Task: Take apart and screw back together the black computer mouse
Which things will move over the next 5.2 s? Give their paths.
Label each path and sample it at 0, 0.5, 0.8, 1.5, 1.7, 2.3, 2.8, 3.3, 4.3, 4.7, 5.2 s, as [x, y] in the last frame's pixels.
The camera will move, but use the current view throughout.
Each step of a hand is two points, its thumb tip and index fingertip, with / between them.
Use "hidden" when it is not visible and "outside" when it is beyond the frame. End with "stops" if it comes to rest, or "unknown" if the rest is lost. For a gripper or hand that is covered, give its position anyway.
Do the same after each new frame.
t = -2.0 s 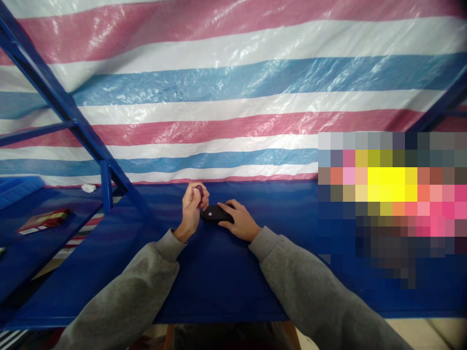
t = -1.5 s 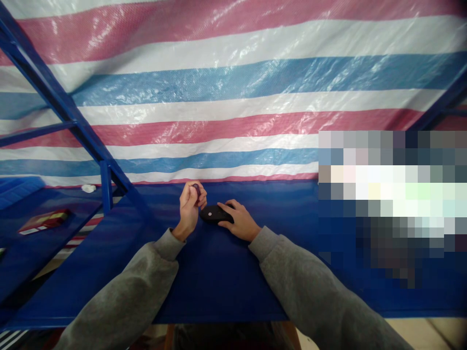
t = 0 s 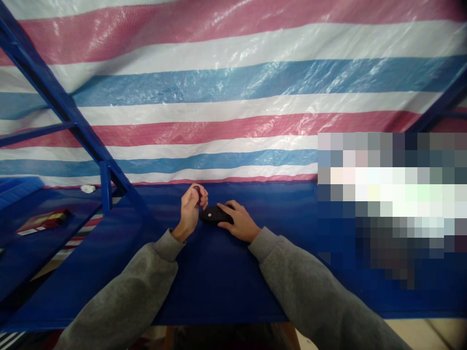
small screwdriver with red and blue handle: [199, 196] [199, 195] [200, 196] [198, 196] [199, 195] [198, 195] [194, 195] [206, 200] stops
left hand: [197, 187]/[203, 194] [198, 187]/[200, 189] [199, 188]/[202, 189] [193, 187]/[202, 190] [197, 188]/[199, 188] [194, 187]/[200, 188] [184, 180]/[190, 180] [194, 184]/[197, 185] [194, 189]/[195, 185] stops

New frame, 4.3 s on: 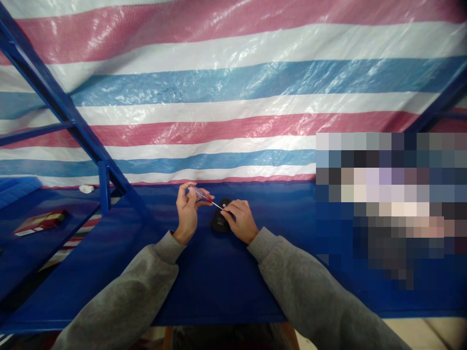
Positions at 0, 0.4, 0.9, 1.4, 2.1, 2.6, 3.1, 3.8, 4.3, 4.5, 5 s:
small screwdriver with red and blue handle: [208, 200] [207, 200] [208, 200] [209, 200] [209, 200] [199, 193] [195, 193] [194, 192] [199, 194] stops
left hand: [193, 189]/[194, 185] [195, 189]/[195, 186] [195, 189]/[196, 186] [199, 190]/[197, 186] [198, 190]/[197, 186] [183, 183]/[183, 180] [179, 182]/[179, 180] [179, 183]/[177, 179] [198, 191]/[195, 182] [201, 193]/[199, 184] [197, 187]/[202, 187]
right hand: [222, 211]/[223, 214] [221, 211]/[222, 214] [221, 212]/[223, 215] [221, 212]/[223, 216] [221, 213]/[223, 216] [221, 214]/[218, 208] [218, 226]/[218, 210] [223, 224]/[218, 205] [223, 226]/[216, 208] stops

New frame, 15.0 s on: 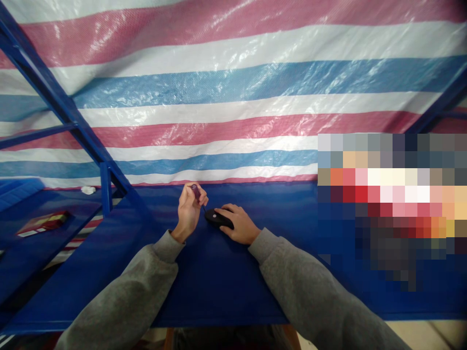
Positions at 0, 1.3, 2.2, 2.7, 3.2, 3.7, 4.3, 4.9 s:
small screwdriver with red and blue handle: [198, 195] [201, 210] [198, 200] stops
left hand: [190, 186]/[199, 189] [199, 206]/[199, 194] [211, 220]/[211, 210] [210, 213]/[210, 210] [210, 211]/[210, 213] [210, 212]/[209, 215] [215, 228]/[216, 211] [215, 229]/[217, 211]
right hand: [222, 229]/[215, 210] [222, 228]/[215, 209] [222, 222]/[219, 206] [222, 222]/[221, 202] [222, 218]/[221, 203] [221, 229]/[220, 201] [221, 228]/[220, 206] [220, 228]/[219, 207]

